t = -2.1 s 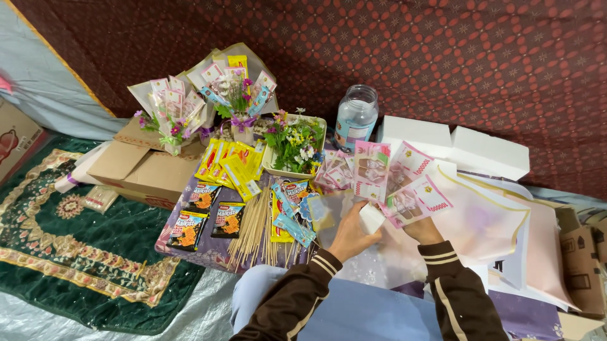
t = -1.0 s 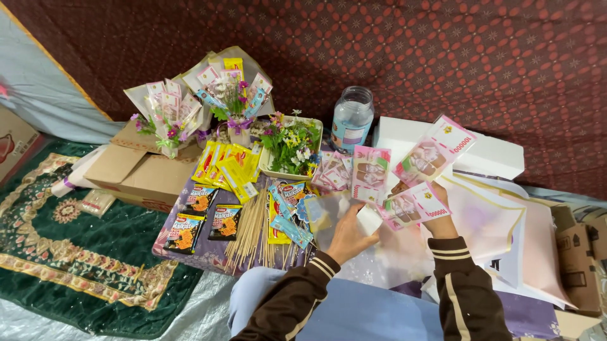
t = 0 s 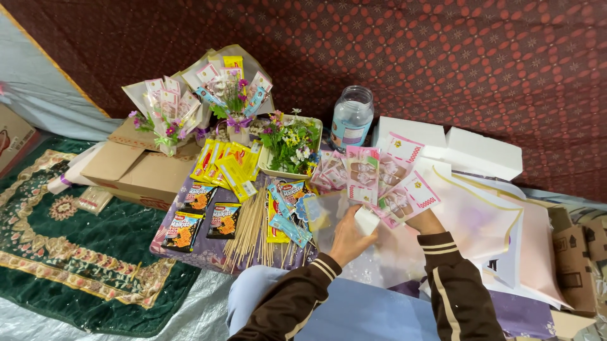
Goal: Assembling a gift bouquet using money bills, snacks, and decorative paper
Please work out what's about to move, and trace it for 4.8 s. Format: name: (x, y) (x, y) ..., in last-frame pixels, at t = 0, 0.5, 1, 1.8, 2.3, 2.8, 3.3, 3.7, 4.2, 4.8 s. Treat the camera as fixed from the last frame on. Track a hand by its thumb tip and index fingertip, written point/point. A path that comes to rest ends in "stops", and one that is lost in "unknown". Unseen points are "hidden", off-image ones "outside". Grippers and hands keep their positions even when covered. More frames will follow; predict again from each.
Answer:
white foam block with pink banknotes: (367, 218) (359, 210) (360, 210) (352, 213) (318, 188) (275, 175) (280, 176) stops
pink banknote on a skewer: (397, 160) (376, 149) (360, 141) (332, 144) (298, 108) (232, 106) (240, 105) (237, 103) (233, 101) (244, 102)
translucent plastic sheet: hidden hidden (345, 243) (345, 243) (345, 243) (345, 243) (345, 243) (345, 243) (372, 227) (361, 237)
left hand: (376, 233)/(363, 207) (379, 222)/(353, 196) (370, 217)/(355, 199) (332, 188)/(330, 186) (324, 192)/(316, 182) (280, 175)/(271, 170) (286, 176)/(275, 171) (283, 175)/(273, 170) (280, 176)/(269, 171) (285, 177)/(275, 172)
right hand: (397, 188)/(396, 187) (394, 180)/(389, 179) (374, 192)/(377, 178) (358, 204)/(353, 201) (353, 202)/(351, 200) (297, 210)/(302, 213) (309, 213)/(315, 215) (298, 221)/(308, 226) (336, 212)/(341, 212) (294, 229)/(301, 231)

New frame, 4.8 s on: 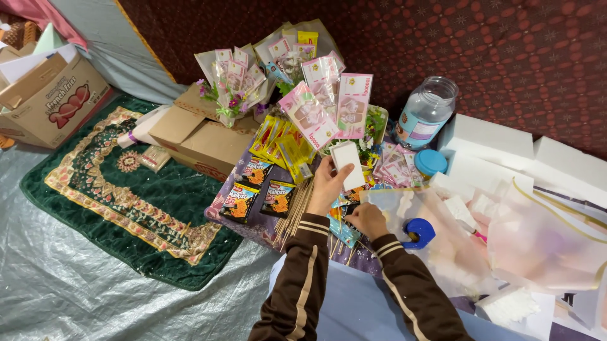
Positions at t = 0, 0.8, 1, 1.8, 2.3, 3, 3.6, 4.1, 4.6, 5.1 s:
pink banknote on a skewer: (323, 81) (334, 79) (334, 79) (326, 79) (321, 79) (325, 79) (331, 78) (325, 77) (322, 77) (305, 81)
light blue snack stick on a skewer: (343, 232) (336, 227) (337, 225) (338, 224) (338, 224) (338, 224) (338, 224) (340, 221) (344, 226) (344, 226)
right hand: (344, 219)/(351, 221) (340, 222)/(350, 217) (342, 221)/(352, 213) (373, 225)/(372, 214) (354, 219)/(358, 221) (346, 216)/(348, 218) (347, 211)/(349, 223) (350, 210)/(352, 211) (352, 216)/(346, 214) (351, 214)/(355, 203)

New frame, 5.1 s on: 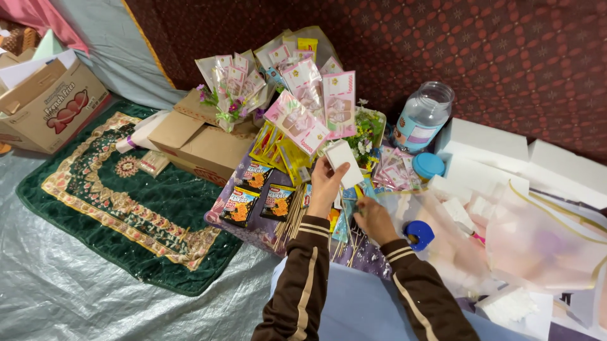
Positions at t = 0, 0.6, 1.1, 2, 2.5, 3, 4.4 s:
white foam block with pink banknotes: (343, 163) (339, 164) (340, 167) (341, 166) (359, 174) (376, 186) (383, 190)
pink banknote on a skewer: (305, 84) (304, 85) (308, 88) (310, 87) (333, 97) (385, 98) (404, 97)
dark-suited figure topper on a stick: hidden hidden hidden (371, 176) (382, 183) (396, 184) (404, 189)
translucent plastic sheet: (427, 242) (443, 244) (438, 242) (429, 245) (418, 247) stops
left hand: (350, 165)/(337, 157) (345, 165)/(332, 158) (346, 168)/(333, 161) (348, 167)/(335, 160) (357, 172)/(355, 168) (368, 184)/(378, 180) (375, 190)/(388, 184)
right hand: (351, 216)/(355, 205) (393, 219)/(384, 210) (354, 224)/(356, 203) (363, 216)/(366, 219) (385, 208)/(389, 206) (396, 209)/(400, 204) (396, 205)/(400, 201)

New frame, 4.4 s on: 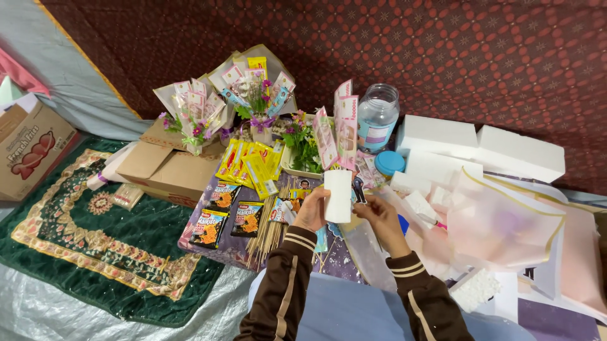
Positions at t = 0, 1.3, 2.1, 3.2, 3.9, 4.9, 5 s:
white foam block with pink banknotes: (338, 193) (343, 185) (365, 194) (353, 184) stops
pink banknote on a skewer: (342, 102) (337, 108) (369, 116) (348, 105) (353, 115) stops
dark-suited figure topper on a stick: (358, 189) (363, 181) (385, 191) (372, 180) (366, 185) stops
cream-handled scissors: hidden hidden (501, 242) (469, 237) (409, 226) stops
pink gold-edged wrapping sheet: (502, 221) (502, 221) (466, 209) (487, 206) stops
left hand: (329, 194)/(342, 187) (334, 185)/(345, 179) (357, 191)/(365, 190) (346, 183)/(355, 181) stops
right hand: (352, 207)/(357, 201) (435, 226)/(434, 214) (525, 208)/(521, 204) (466, 238)/(460, 225) (405, 238)/(416, 238) stops

